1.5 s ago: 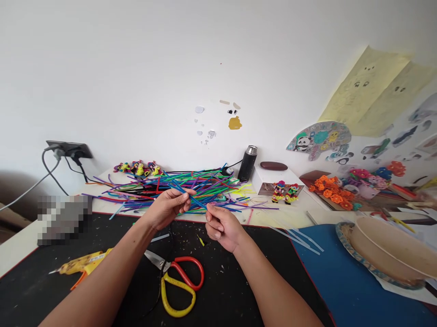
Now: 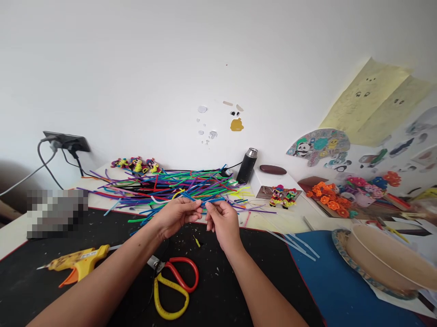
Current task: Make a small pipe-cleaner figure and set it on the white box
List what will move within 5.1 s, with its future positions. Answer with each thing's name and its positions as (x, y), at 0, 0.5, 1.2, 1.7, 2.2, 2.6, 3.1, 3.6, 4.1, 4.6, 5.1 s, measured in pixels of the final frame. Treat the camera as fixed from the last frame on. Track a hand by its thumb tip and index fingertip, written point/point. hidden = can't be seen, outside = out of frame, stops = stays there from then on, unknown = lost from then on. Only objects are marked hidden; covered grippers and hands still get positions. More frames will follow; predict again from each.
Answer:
blue pipe cleaner: (203, 204) (203, 206) (198, 207) (197, 209) (196, 210) (195, 212) (195, 204) stops
left hand: (204, 203)/(202, 208) (205, 205)/(200, 214) (201, 202)/(197, 209) (201, 208)/(197, 215) (200, 205)/(203, 207) (199, 206)/(200, 210) (202, 198)/(192, 205) (202, 200)/(193, 204) (203, 200)/(194, 204) (195, 196)/(192, 199) (196, 193)/(190, 198)
right hand: (207, 200)/(207, 209) (207, 200)/(207, 210) (201, 206)/(201, 215) (198, 212)/(201, 223) (199, 214)/(200, 224) (197, 216)/(199, 226) (193, 211)/(195, 218) (194, 212)/(195, 224) (194, 212)/(191, 225) (194, 215)/(189, 232) (195, 209)/(192, 227)

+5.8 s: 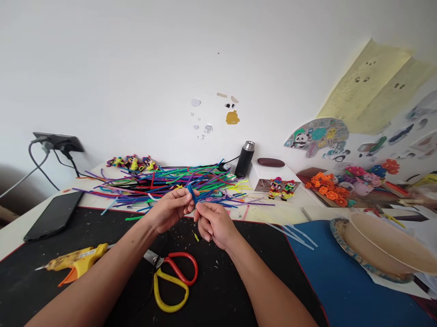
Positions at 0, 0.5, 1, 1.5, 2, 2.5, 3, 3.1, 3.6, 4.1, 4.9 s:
blue pipe cleaner: (193, 195) (193, 196) (193, 196) (196, 204) (196, 209) (196, 211) (199, 201) (199, 201) (198, 209) (197, 203) (200, 202)
left hand: (194, 194)/(196, 195) (195, 192)/(190, 197) (196, 195)/(190, 199) (200, 206)/(190, 212) (201, 214)/(193, 221) (203, 220)/(195, 227) (203, 207)/(193, 217) (202, 206)/(192, 216) (201, 213)/(192, 223) (199, 196)/(192, 211) (202, 198)/(194, 211)
right hand: (197, 201)/(196, 220) (197, 200)/(194, 212) (196, 203)/(195, 210) (200, 202)/(200, 211) (199, 204)/(200, 213) (197, 206)/(201, 217) (203, 197)/(203, 206) (203, 196)/(203, 203) (199, 202)/(196, 205) (201, 199)/(204, 202) (203, 197)/(204, 201)

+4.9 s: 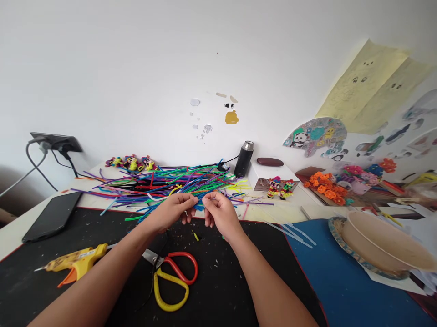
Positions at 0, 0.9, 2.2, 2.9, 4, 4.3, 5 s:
left hand: (202, 197)/(194, 211) (201, 197)/(193, 211) (198, 194)/(192, 207) (201, 195)/(194, 211) (201, 196)/(194, 211) (201, 195)/(194, 211) (199, 190)/(185, 205)
right hand: (202, 197)/(204, 200) (195, 206)/(194, 208) (197, 200)/(195, 212) (199, 198)/(198, 212) (199, 198)/(200, 214) (199, 198)/(199, 214) (202, 198)/(199, 205)

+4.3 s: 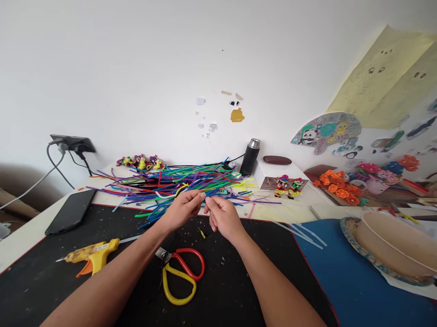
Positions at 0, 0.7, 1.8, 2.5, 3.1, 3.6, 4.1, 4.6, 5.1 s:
left hand: (207, 193)/(200, 208) (205, 188)/(192, 203) (208, 194)/(199, 208) (210, 194)/(203, 208) (209, 193)/(200, 207) (209, 193)/(200, 209) (209, 192)/(199, 208) (208, 206)/(208, 210) (223, 225)/(224, 227)
right hand: (205, 196)/(206, 212) (208, 196)/(205, 202) (205, 198)/(206, 209) (209, 196)/(210, 212) (209, 196)/(210, 213) (211, 195)/(212, 213) (210, 195)/(212, 213) (214, 193)/(214, 208) (233, 181)/(226, 195)

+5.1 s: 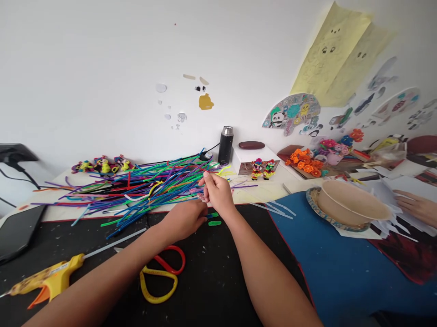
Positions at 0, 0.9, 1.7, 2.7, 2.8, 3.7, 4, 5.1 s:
blue pipe cleaner: hidden hidden hidden (163, 174) (165, 174) (189, 179) (207, 174) (182, 192)
left hand: (202, 216)/(204, 217) (213, 225)/(213, 212) (201, 215)/(201, 207) (156, 182)/(158, 185) (157, 180)/(158, 182) (166, 192)/(169, 193) (156, 194)/(160, 194) (175, 186)/(179, 194)
right hand: (204, 171)/(201, 186) (205, 170)/(201, 185) (203, 171)/(201, 186) (194, 179)/(193, 192) (190, 182)/(189, 194) (198, 175)/(201, 189) (217, 165)/(218, 180) (189, 180)/(186, 188)

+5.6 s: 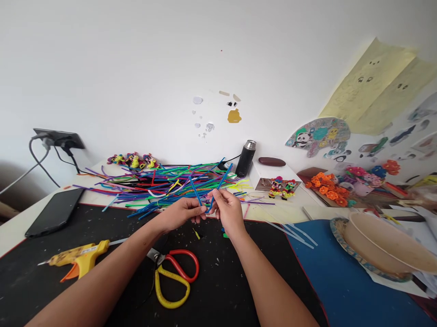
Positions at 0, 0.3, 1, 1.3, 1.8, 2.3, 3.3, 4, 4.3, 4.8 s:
blue pipe cleaner: (207, 212) (203, 213) (193, 203) (190, 202) (190, 201) (191, 202) (199, 214) (199, 203) stops
left hand: (210, 208)/(205, 219) (200, 194)/(200, 202) (193, 187)/(194, 188) (191, 186)/(192, 184) (192, 189)/(191, 186) (193, 190)/(190, 188) (200, 195)/(194, 196) (201, 194)/(194, 197) (200, 195)/(195, 197) (198, 197)/(195, 197)
right hand: (213, 188)/(208, 196) (208, 192)/(203, 202) (194, 205)/(192, 214) (192, 208)/(190, 219) (190, 212)/(190, 222) (188, 213)/(190, 224) (196, 199)/(193, 210) (192, 209)/(198, 221) stops

